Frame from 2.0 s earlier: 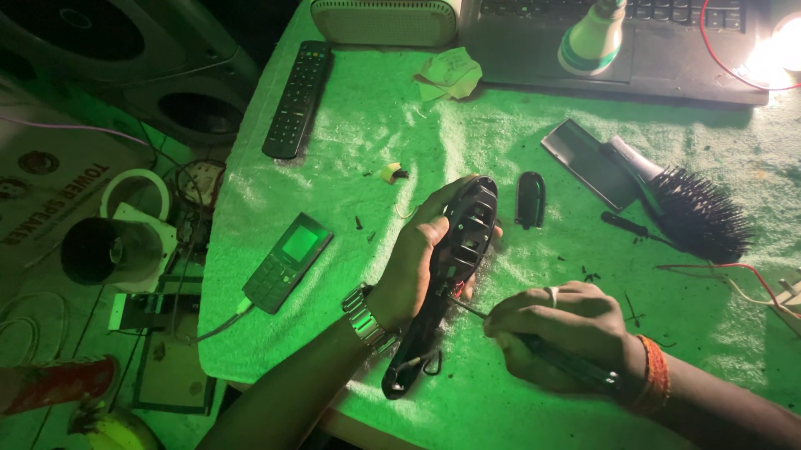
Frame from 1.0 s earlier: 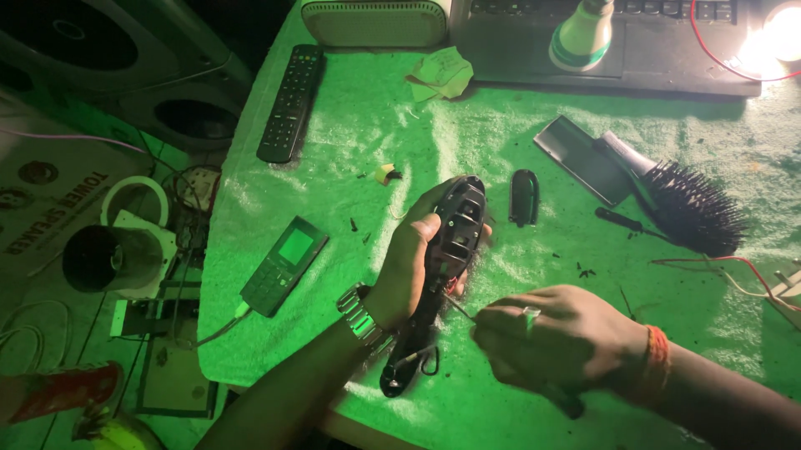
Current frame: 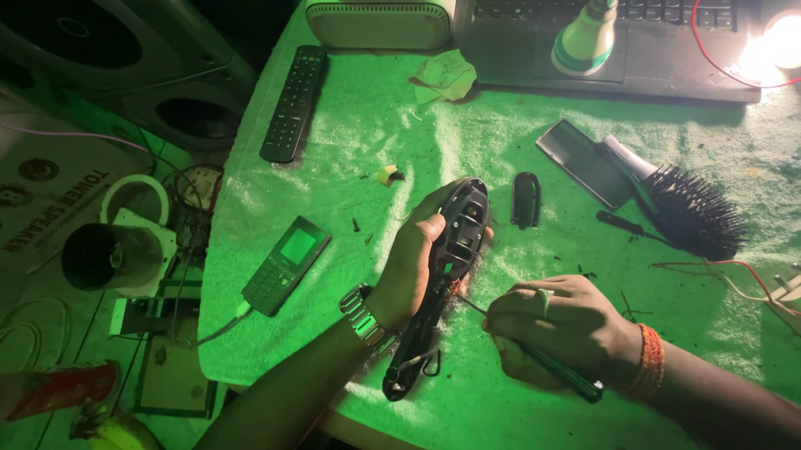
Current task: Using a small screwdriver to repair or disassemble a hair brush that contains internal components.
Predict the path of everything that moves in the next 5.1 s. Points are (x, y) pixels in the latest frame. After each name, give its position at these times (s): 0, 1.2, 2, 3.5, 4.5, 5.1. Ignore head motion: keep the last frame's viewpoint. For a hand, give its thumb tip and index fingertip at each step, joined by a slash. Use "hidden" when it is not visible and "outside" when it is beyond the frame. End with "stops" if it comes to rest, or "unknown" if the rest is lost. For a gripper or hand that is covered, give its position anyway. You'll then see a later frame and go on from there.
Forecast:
small black-handled screwdriver: (529, 349) (529, 349) (514, 348) (500, 339) (502, 326) (505, 329)
left hand: (439, 215)/(471, 186) (441, 215)/(473, 186) (440, 217)/(470, 185) (436, 208)/(464, 189) (431, 204)/(455, 179) (424, 203)/(452, 183)
right hand: (497, 331)/(494, 328) (497, 326)/(489, 322) (493, 343)/(477, 323) (486, 338)/(470, 326) (489, 326)/(472, 307) (491, 326)/(472, 304)

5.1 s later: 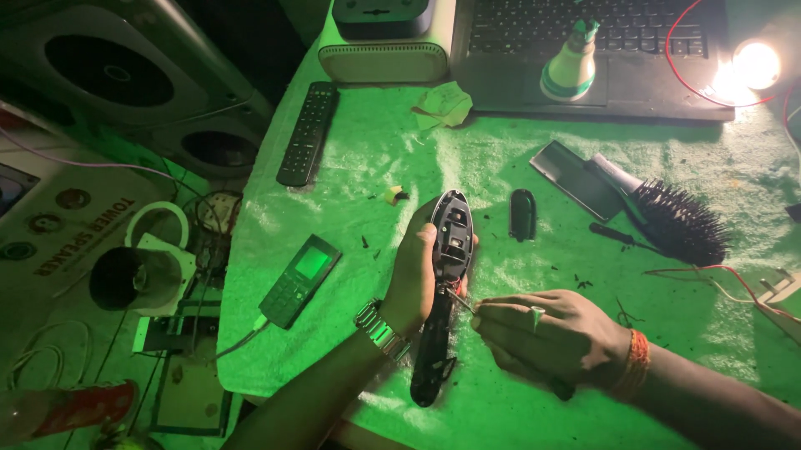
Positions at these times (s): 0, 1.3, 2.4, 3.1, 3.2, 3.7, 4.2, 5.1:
opened black hair brush body: (442, 297) (444, 296) (443, 300) (445, 299) (444, 299) (444, 299) (449, 302) (458, 302)
small black-handled screwdriver: (507, 340) (502, 346) (503, 343) (504, 342) (504, 342) (528, 305) (522, 323) (573, 257)
left hand: (428, 224)/(454, 206) (433, 222)/(463, 217) (433, 223)/(465, 225) (435, 223)/(468, 231) (435, 224)/(467, 231) (430, 221)/(458, 207) (446, 226)/(466, 204) (458, 228)/(478, 202)
right hand: (494, 339)/(475, 317) (515, 362)/(485, 315) (494, 342)/(481, 325) (504, 339)/(486, 321) (502, 338)/(484, 323) (514, 324)/(498, 298) (508, 319)/(501, 306) (544, 245)/(524, 248)

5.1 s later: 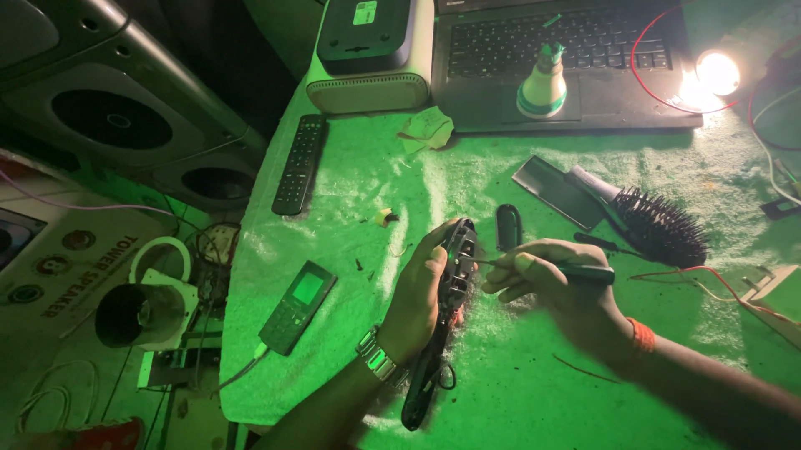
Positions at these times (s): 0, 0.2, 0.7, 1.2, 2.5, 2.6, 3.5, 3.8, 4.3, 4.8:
opened black hair brush body: (444, 320) (443, 321) (447, 320) (448, 318) (442, 316) (435, 314) (427, 309) (428, 311) (429, 312) (434, 322)
small black-handled screwdriver: (551, 269) (542, 265) (532, 256) (532, 256) (531, 258) (528, 259) (533, 251) (513, 277) (509, 275) (507, 285)
left hand: (437, 248)/(457, 223) (437, 248)/(457, 222) (446, 253)/(456, 220) (445, 255)/(452, 218) (439, 246)/(455, 217) (428, 240)/(449, 217) (424, 237)/(438, 211) (426, 237)/(441, 213) (426, 237)/(440, 212) (441, 249)/(450, 215)
right hand: (523, 259)/(504, 263) (522, 251)/(501, 261) (527, 247)/(508, 254) (527, 247)/(508, 253) (535, 253)/(488, 245) (534, 275)/(494, 247) (530, 272)/(512, 246) (504, 291)/(495, 268) (500, 293)/(492, 267) (499, 290)/(482, 268)

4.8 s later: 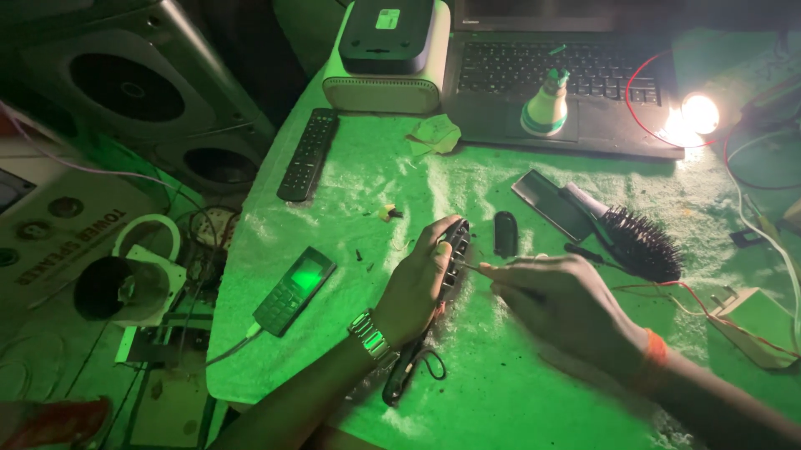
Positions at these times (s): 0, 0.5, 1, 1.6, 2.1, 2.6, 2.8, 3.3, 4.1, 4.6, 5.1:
opened black hair brush body: (433, 312) (441, 317) (435, 321) (432, 311) (424, 316) (427, 317) (426, 318) (433, 338) (421, 332) stops
small black-handled screwdriver: (506, 283) (516, 285) (511, 278) (531, 290) (512, 299) (520, 298) (519, 297) (511, 300) (516, 308) (516, 308) (509, 317)
left hand: (447, 243)/(456, 213) (458, 256)/(462, 217) (454, 247)/(458, 213) (422, 239)/(458, 254) (413, 227)/(459, 229) (417, 230)/(463, 232) (418, 228)/(464, 232) (443, 252)/(471, 252) (433, 245)/(468, 259) (431, 243)/(466, 258) (430, 239)/(463, 259)
right hand: (498, 287)/(483, 265) (502, 302)/(477, 268) (523, 296)/(485, 259) (521, 309)/(504, 273) (502, 311)/(487, 284) (509, 308)/(488, 280) (508, 309)/(489, 283) (510, 307)/(490, 289) (504, 314)/(512, 300) (507, 322)/(497, 309) (508, 329)/(493, 302)

